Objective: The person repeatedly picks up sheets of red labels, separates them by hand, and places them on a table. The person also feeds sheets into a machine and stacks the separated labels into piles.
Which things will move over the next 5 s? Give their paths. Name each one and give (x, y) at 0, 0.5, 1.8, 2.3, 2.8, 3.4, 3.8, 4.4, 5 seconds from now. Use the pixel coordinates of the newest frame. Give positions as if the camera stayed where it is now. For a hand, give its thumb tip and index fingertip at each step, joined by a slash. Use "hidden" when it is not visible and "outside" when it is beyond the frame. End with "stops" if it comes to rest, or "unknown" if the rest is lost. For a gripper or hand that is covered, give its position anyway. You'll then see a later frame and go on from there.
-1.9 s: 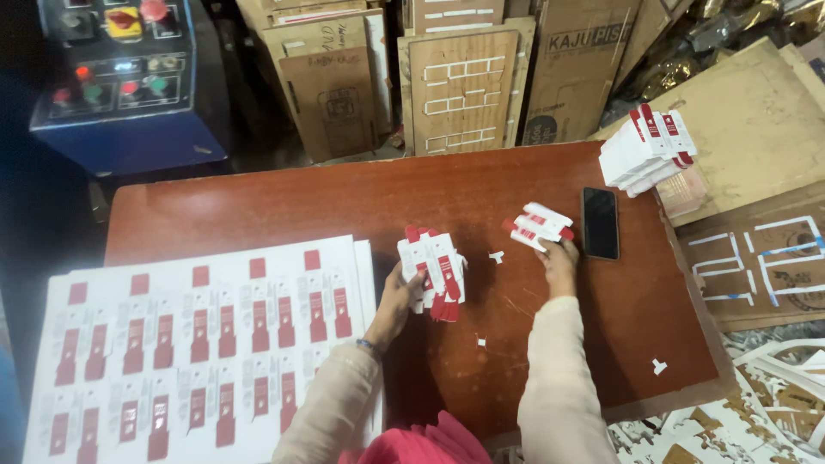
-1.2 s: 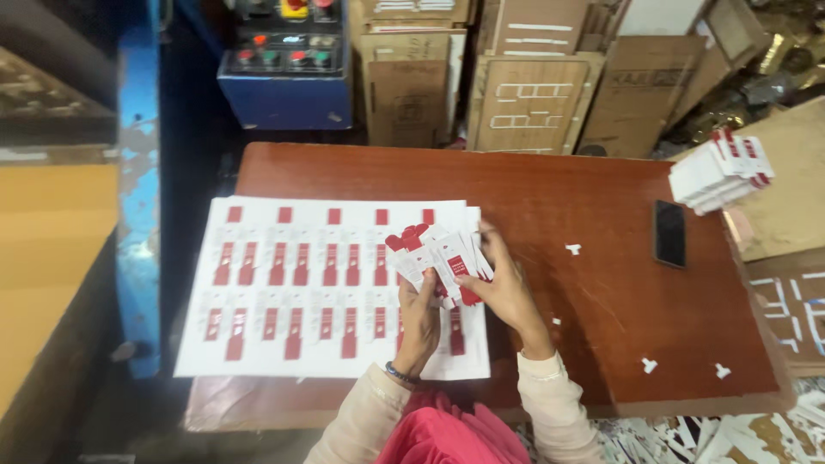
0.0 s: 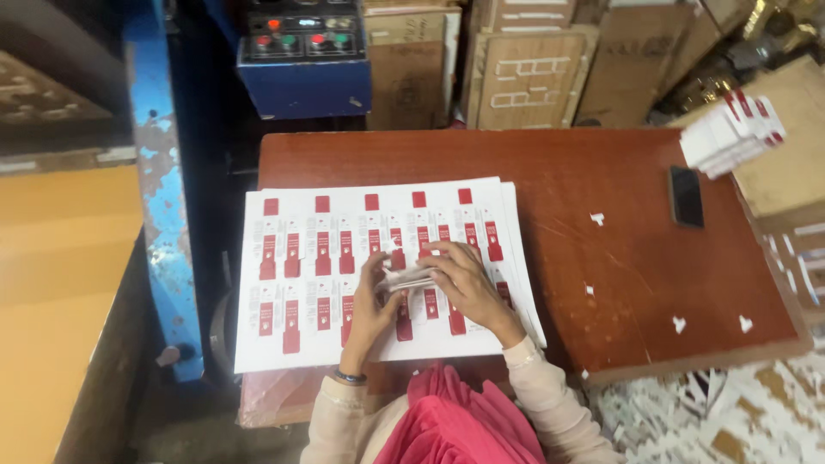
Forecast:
bundle of red and white die-cut labels: (412, 276) (433, 271) (438, 273) (444, 278) (618, 323) (705, 355) (693, 307) (655, 264) (651, 274)
left hand: (403, 290)/(381, 253) (400, 284)/(395, 265) (412, 294)/(406, 266) (414, 286)/(412, 275) (503, 242)/(515, 244) (631, 276)/(643, 270) (638, 287)/(631, 280) (576, 380)/(582, 320) (257, 378)/(220, 303)
right hand: (432, 274)/(419, 263) (488, 208)/(476, 195) (447, 287)/(462, 244) (466, 281)/(467, 271) (629, 335)/(623, 329) (705, 375)/(698, 363) (688, 327)/(678, 317) (654, 273)/(655, 274) (497, 200)/(504, 170)

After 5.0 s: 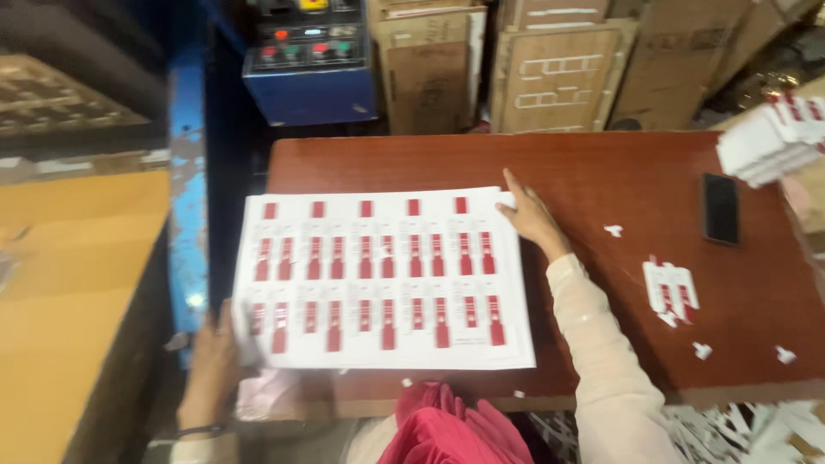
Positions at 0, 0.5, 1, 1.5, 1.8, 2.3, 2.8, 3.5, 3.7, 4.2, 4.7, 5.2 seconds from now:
left hand: (258, 376)/(225, 302) (270, 367)/(251, 308) (284, 363)/(255, 314) (294, 377)/(260, 305) (289, 383)/(259, 304) (278, 383)/(268, 307) (279, 375)/(271, 300) (278, 368)/(276, 297) (279, 363)/(273, 295) (270, 302)/(249, 258) (326, 273)/(319, 240) (323, 274)/(316, 243)
right hand: (504, 209)/(514, 178) (508, 203)/(512, 193) (499, 196)/(510, 186) (514, 345)/(539, 272) (509, 368)/(521, 295) (518, 368)/(525, 297) (508, 241)/(530, 195) (424, 234)/(449, 202) (333, 288)/(356, 246) (344, 292)/(344, 263) (361, 274)/(361, 270) (363, 285)/(360, 277)

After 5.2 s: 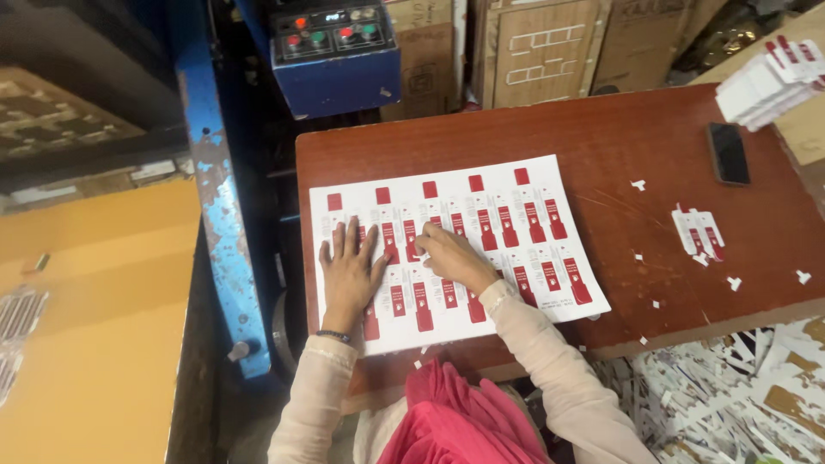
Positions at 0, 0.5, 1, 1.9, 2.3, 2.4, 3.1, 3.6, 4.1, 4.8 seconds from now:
bundle of red and white die-cut labels: (697, 233) (697, 233) (697, 233) (697, 233) (697, 233) (697, 233) (690, 229) (648, 203) (622, 232) (558, 261)
left hand: (386, 257)/(373, 227) (386, 259)/(372, 228) (383, 259)/(367, 229) (365, 267)/(343, 244) (351, 267)/(345, 252) (354, 271)/(356, 255) (359, 272)/(338, 234) (551, 232)/(537, 172) (593, 249)/(589, 241) (538, 267)/(533, 256)
right hand: (427, 262)/(423, 254) (529, 228)/(533, 223) (583, 287)/(609, 266) (628, 325)/(645, 301) (691, 265)/(720, 252) (675, 263)/(690, 252) (674, 237)/(719, 234) (660, 217)/(662, 202) (643, 238)/(644, 233) (665, 265)/(689, 250)

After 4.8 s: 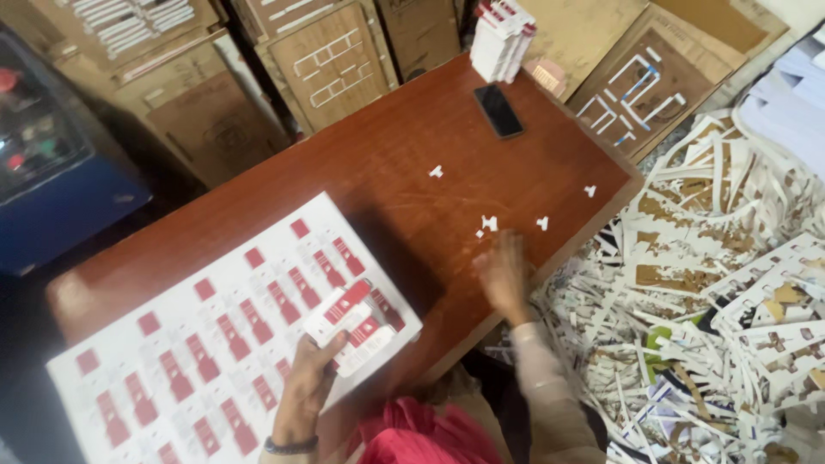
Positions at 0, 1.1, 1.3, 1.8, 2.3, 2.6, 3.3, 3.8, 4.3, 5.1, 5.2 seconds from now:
bundle of red and white die-cut labels: (351, 327) (400, 272) (401, 267) (418, 205) (421, 239) (436, 247) (457, 248) (484, 257) (482, 238) (470, 237) (477, 199)
small bunch of red and white die-cut labels: hidden (508, 32) (500, 30) (573, 11) (480, 155) (498, 221) (462, 241) hidden hidden hidden hidden
left hand: (344, 335)/(346, 317) (398, 288)/(385, 272) (399, 282)/(391, 276) (409, 218)/(410, 217) (416, 247)/(381, 234) (432, 250)/(437, 242) (448, 257)/(452, 256) (446, 268)/(456, 249) (461, 260)/(440, 226) (454, 253)/(447, 244) (456, 232)/(432, 221)
right hand: (486, 261)/(502, 236) (493, 52)/(503, 30) (500, 41)/(501, 38) (603, 19)/outside (500, 169)/(499, 147) (513, 209)/(510, 206) (479, 215)/(458, 194) (485, 236)/(451, 221) (499, 237)/(486, 223) (495, 234)/(483, 221) (504, 197)/(496, 182)

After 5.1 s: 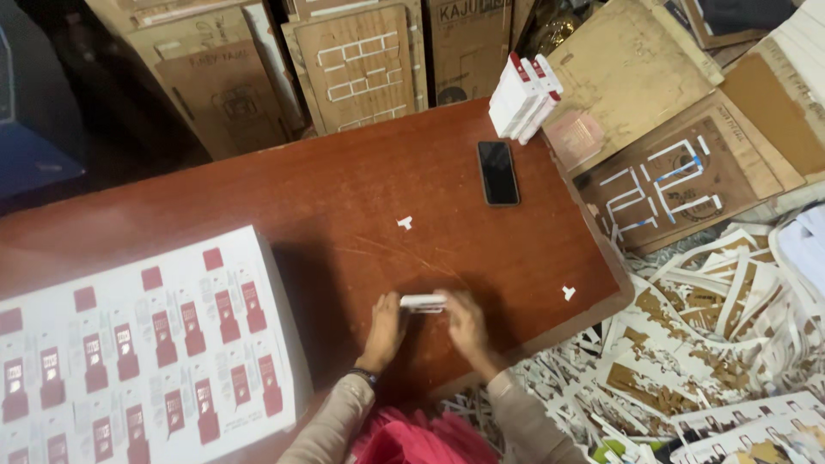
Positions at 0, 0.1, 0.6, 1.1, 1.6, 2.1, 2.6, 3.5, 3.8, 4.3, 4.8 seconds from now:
bundle of red and white die-cut labels: (423, 303) (442, 264) (497, 147) (442, 156) (542, 70) (536, 75) (540, 65) hidden hidden hidden hidden
left hand: (408, 309)/(403, 297) (415, 288)/(393, 269) (419, 225)/(379, 201) (433, 161)/(433, 155) (422, 208)/(410, 199) (412, 231)/(417, 213) (476, 316)/(484, 297) outside outside outside (56, 414)/outside
right hand: (453, 304)/(444, 287) (476, 265)/(472, 247) (526, 137)/(513, 126) (463, 172)/(474, 152) (566, 77)/(563, 72) (562, 87)/(569, 76) (597, 333)/(617, 324) (384, 258)/(415, 233) (242, 291)/(256, 239) (286, 300)/(270, 254) (300, 311)/(288, 255)

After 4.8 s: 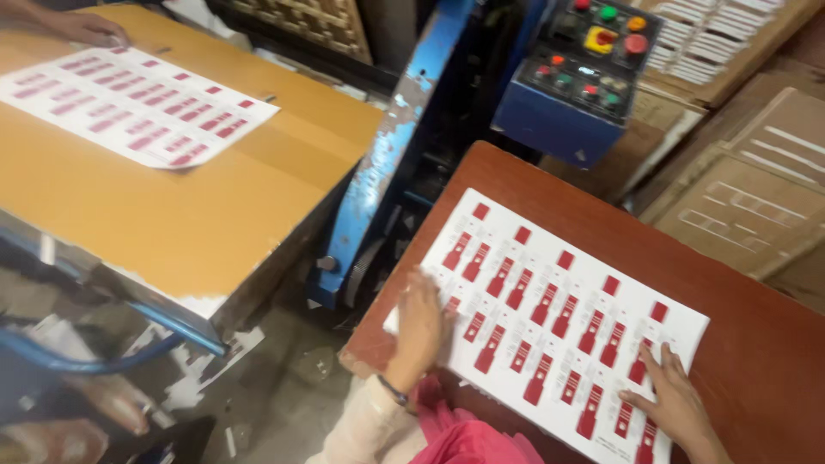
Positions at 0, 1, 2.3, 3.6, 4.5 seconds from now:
left hand: (455, 317)/(423, 275) (440, 294)/(422, 261) (317, 259)/(312, 240) (346, 335)/(345, 316) (440, 303)/(447, 268)
right hand: (619, 398)/(643, 349) (547, 323)/(565, 294) (531, 284)/(538, 288) (541, 304)/(561, 300) (508, 324)/(535, 301)

